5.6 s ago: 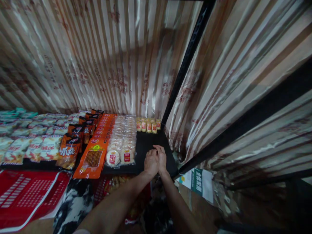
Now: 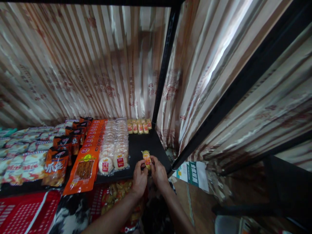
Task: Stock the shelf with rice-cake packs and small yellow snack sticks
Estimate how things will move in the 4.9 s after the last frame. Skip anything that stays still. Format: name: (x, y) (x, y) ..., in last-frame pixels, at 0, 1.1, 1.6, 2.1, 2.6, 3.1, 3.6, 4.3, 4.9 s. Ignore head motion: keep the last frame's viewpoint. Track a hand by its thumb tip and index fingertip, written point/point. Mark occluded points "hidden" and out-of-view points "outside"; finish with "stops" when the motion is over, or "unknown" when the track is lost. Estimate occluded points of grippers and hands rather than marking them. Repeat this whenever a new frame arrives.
small yellow snack pack with red label: (147, 159) (152, 152) (153, 141) (154, 133) (154, 129) (152, 127) stops
left hand: (147, 168)/(147, 162) (150, 160)/(152, 155) (152, 149)/(155, 147) (150, 140)/(150, 137) (148, 140)/(149, 132) (149, 139)/(150, 132) stops
right hand: (152, 163)/(148, 157) (154, 158)/(154, 151) (156, 148)/(155, 140) (154, 137)/(156, 133) (153, 133)/(156, 128) (152, 130)/(154, 126) (153, 130)/(152, 128) (153, 131)/(151, 129) (154, 132)/(151, 130)

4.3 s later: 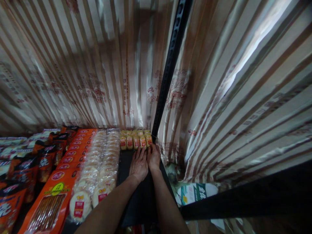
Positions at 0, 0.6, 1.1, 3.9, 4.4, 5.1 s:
left hand: (146, 160)/(148, 150) (146, 162)/(149, 151) (152, 173)/(152, 161) outside outside outside
right hand: (151, 148)/(149, 144) (153, 150)/(149, 146) (155, 163)/(151, 158) unknown

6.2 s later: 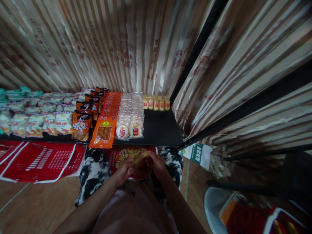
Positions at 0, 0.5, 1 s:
small yellow snack pack with red label: (140, 159) (144, 154) (147, 150)
left hand: (136, 167)/(134, 162) (136, 160)/(135, 158) (143, 150)/(142, 150)

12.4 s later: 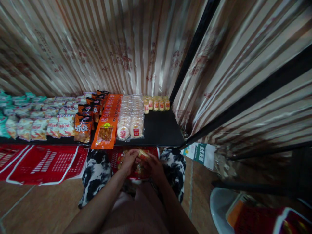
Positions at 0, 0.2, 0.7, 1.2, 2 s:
small yellow snack pack with red label: (143, 155) (145, 156) (151, 154) (155, 145) (157, 133)
left hand: (139, 152)/(139, 152) (141, 151)/(140, 151) (146, 154)/(145, 151) (153, 151)/(151, 148) (153, 144)/(155, 138)
right hand: (148, 158)/(147, 154) (150, 158)/(149, 155) (158, 151)/(155, 150) (155, 148)/(155, 146) (159, 136)/(158, 133)

